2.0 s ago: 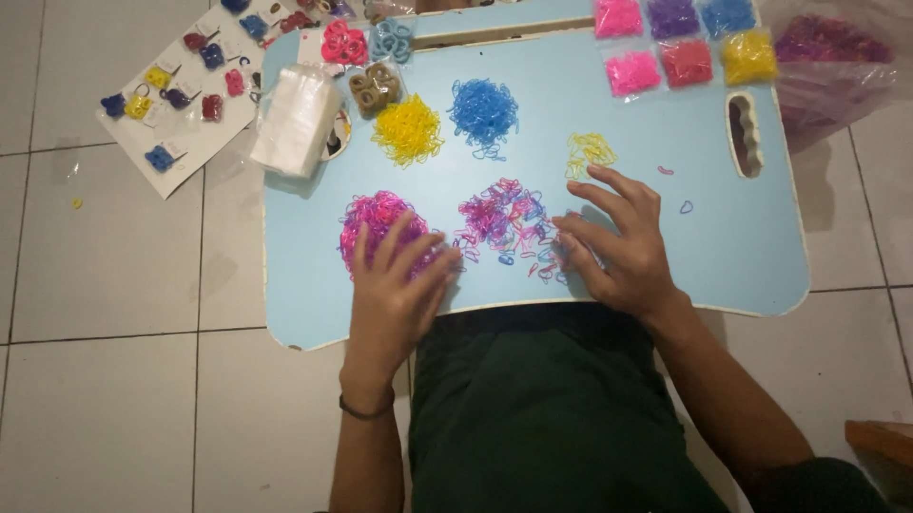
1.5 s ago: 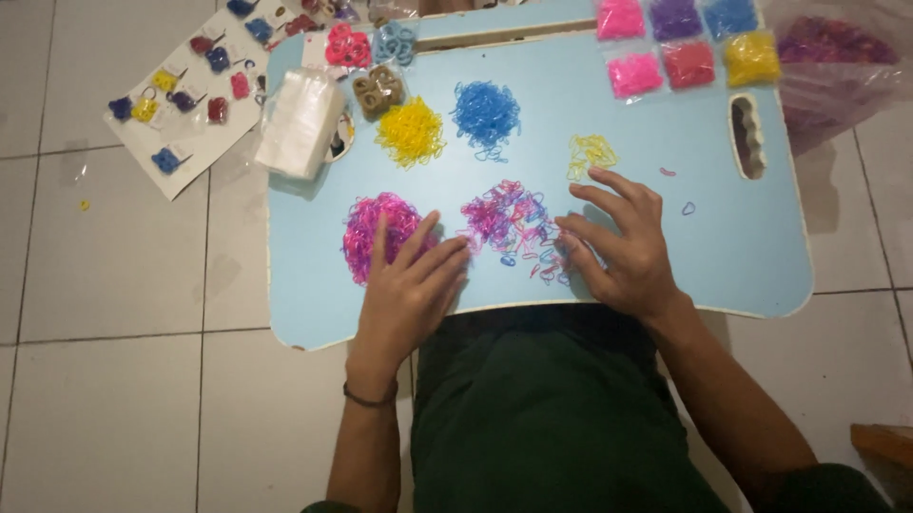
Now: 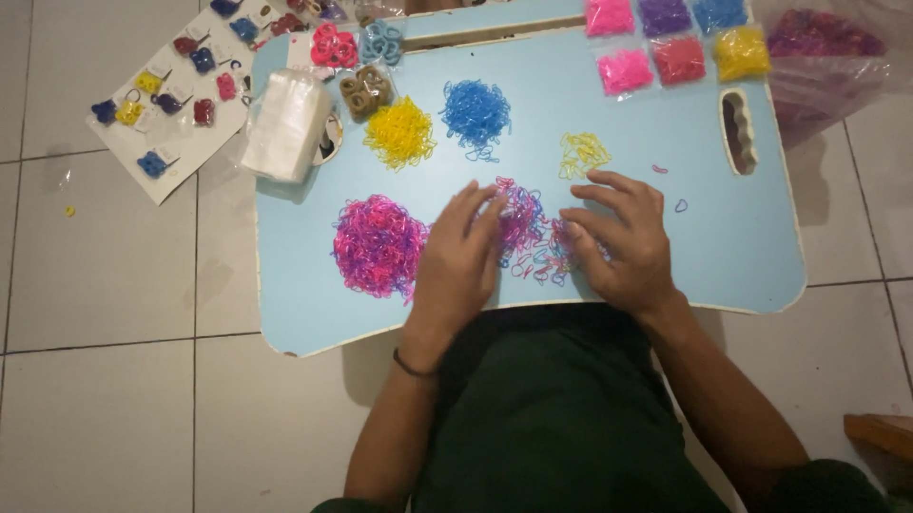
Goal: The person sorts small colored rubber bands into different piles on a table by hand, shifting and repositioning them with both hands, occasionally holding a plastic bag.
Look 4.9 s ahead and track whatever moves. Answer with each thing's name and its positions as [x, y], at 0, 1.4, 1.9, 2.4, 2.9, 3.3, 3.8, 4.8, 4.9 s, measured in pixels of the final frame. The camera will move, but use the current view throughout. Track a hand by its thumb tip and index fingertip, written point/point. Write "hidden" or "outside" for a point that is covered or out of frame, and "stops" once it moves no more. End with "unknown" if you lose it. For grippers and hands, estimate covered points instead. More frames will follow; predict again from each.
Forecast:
loose pile of mixed-color rubber bands: [522, 228] [524, 224] [526, 226] [531, 235] [535, 241] [537, 244] [536, 247] [547, 245] [548, 246]
left hand: [503, 233]/[510, 193] [533, 252]/[541, 218] [535, 254]/[545, 219] [535, 262]/[547, 225] [535, 261]/[545, 221] [538, 263]/[546, 218] [530, 257]/[536, 207] stops
right hand: [571, 223]/[560, 214] [573, 225]/[546, 222] [570, 227]/[539, 216] [574, 233]/[544, 229] [572, 238]/[543, 233] [582, 223]/[566, 203] [589, 226]/[576, 206] [619, 112]/[613, 95] [630, 103]/[630, 94]

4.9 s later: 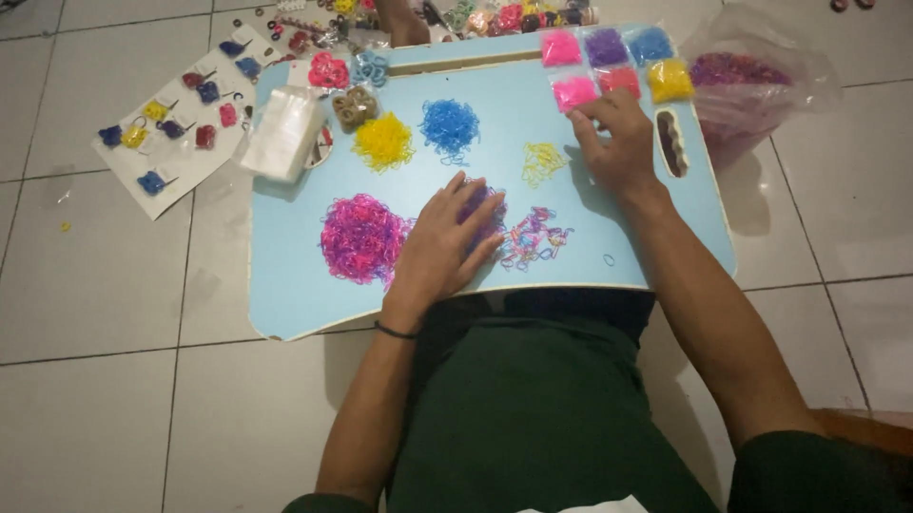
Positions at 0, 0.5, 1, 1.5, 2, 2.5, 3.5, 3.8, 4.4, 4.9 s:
loose pile of mixed-color rubber bands: [511, 229] [513, 229] [528, 233] [530, 235] [519, 236] [519, 236] [519, 236] [519, 236] [518, 234] [510, 234]
left hand: [500, 238]/[501, 195] [495, 230]/[511, 203] [523, 237]/[532, 218] [532, 210]/[539, 203] [535, 191]/[536, 187] [538, 174]/[544, 169] [521, 139]/[532, 116] [479, 171]/[487, 149] [495, 213]/[503, 181] [465, 192]/[484, 178]
right hand: [576, 119]/[575, 112] [591, 108]/[591, 145] [575, 124]/[586, 144] [576, 122]/[589, 142] [562, 165]/[562, 166] [576, 147]/[572, 150] [589, 128]/[589, 125] [555, 156]/[538, 130] [626, 94]/[597, 99] [629, 95]/[603, 95]

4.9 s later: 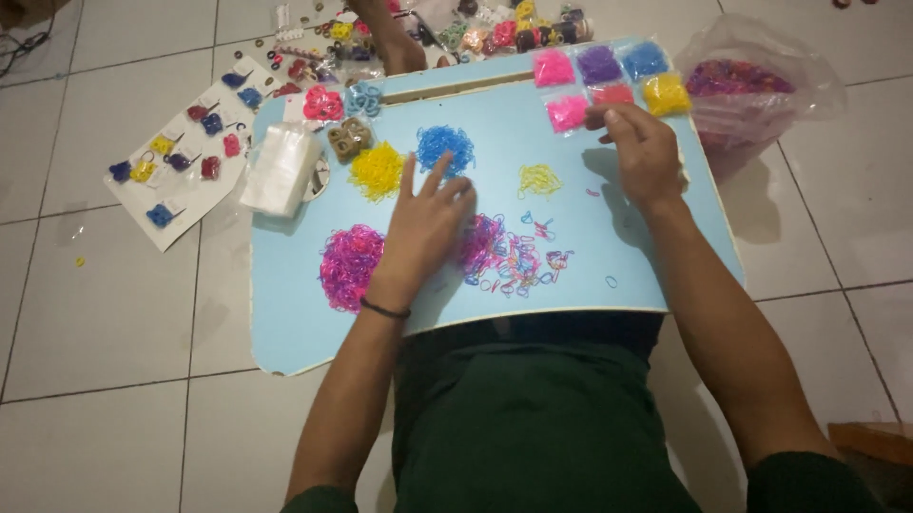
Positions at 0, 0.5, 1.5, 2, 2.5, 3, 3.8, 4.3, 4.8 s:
small bunch of yellow rubber bands: [538, 180] [538, 180] hidden hidden hidden [383, 185] [374, 175] hidden hidden
left hand: [458, 214]/[475, 199] [511, 227]/[531, 223] [549, 195]/[567, 181] [505, 211]/[515, 206] [425, 211]/[449, 206] [390, 213]/[413, 199] [406, 216]/[413, 207] [366, 166]/[369, 158] [383, 192]/[386, 191]
right hand: [614, 110]/[590, 110] [621, 112]/[595, 109] [619, 113]/[595, 114] [615, 115]/[591, 118] [611, 115]/[588, 120] [604, 122]/[589, 118] stops

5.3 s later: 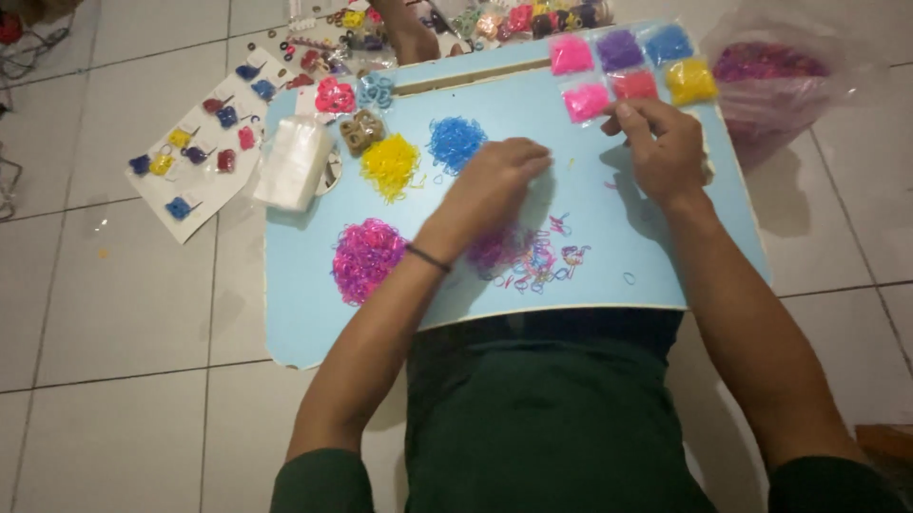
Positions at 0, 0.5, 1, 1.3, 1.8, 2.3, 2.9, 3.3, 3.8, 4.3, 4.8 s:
loose pile of mixed-color rubber bands: [518, 255] [518, 255] [518, 255] [518, 255] [518, 255] [518, 255] [518, 255] [518, 255] [523, 240] [540, 249] [533, 253]
left hand: [526, 177]/[552, 161] [518, 218]/[553, 204] [418, 233]/[451, 204] [399, 221]/[425, 199] [410, 183]/[421, 180] [436, 171]/[445, 162] [458, 149]/[461, 146] [464, 159]/[465, 151] [570, 258]/[571, 251] [547, 223]/[551, 215] [541, 205]/[543, 206]

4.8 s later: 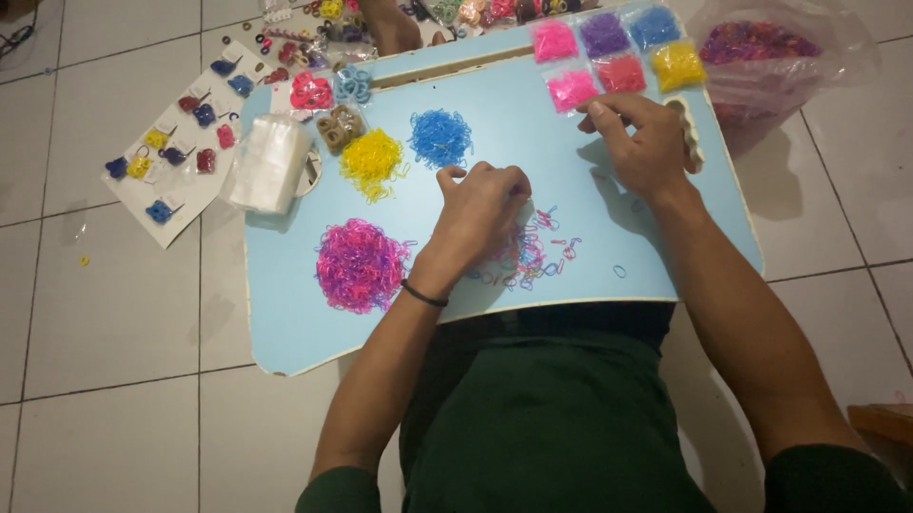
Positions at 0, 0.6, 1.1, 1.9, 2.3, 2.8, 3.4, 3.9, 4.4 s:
loose pile of mixed-color rubber bands: [516, 249] [516, 249] [516, 249] [511, 248] [519, 249] [504, 249] [494, 246] [495, 242] [505, 244]
left hand: [523, 200]/[524, 200] [516, 185]/[521, 178] [523, 183]/[518, 172] [477, 228]/[502, 211] [498, 256]/[522, 230] [472, 238]/[486, 214] [473, 238]/[481, 220] stops
right hand: [598, 109]/[586, 104] [543, 189]/[540, 185] [539, 193]/[535, 187] [541, 206]/[524, 196] [531, 241]/[507, 221] [548, 258]/[535, 240] [509, 277]/[490, 254] [503, 272]/[491, 246] [517, 259]/[511, 240]

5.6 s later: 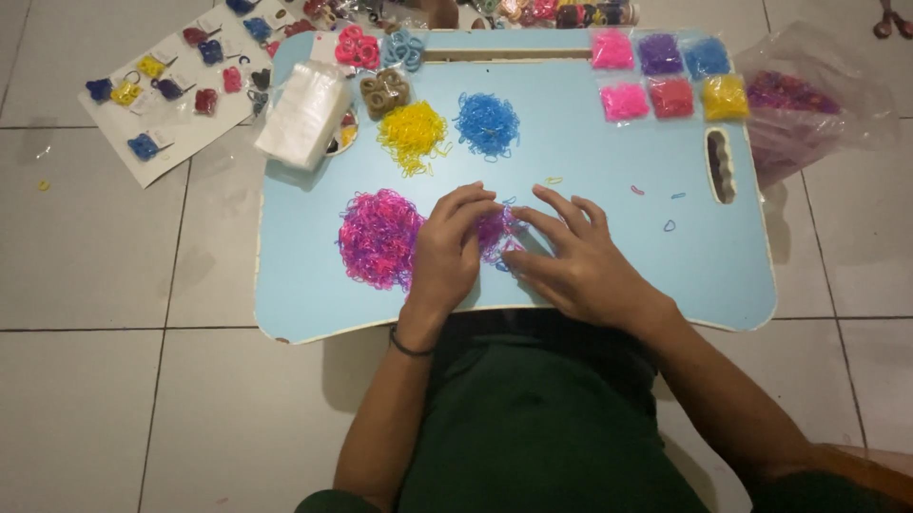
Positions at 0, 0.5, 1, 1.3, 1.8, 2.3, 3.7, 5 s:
loose pile of mixed-color rubber bands: [511, 235] [531, 237] [538, 239] [541, 240] [548, 251] stops
left hand: [477, 219]/[503, 208] [515, 245]/[539, 243] [517, 251]/[539, 249] [515, 245]/[528, 245] [528, 261]/[547, 241] [518, 253]/[535, 232] [528, 259]/[542, 238] [528, 266]/[549, 239]
right hand: [525, 275]/[505, 259] [545, 281]/[527, 266] [549, 274]/[540, 260] [557, 268]/[546, 255] [567, 227]/[545, 229] [586, 168]/[567, 178] [588, 261]/[569, 251] [579, 259]/[554, 245]

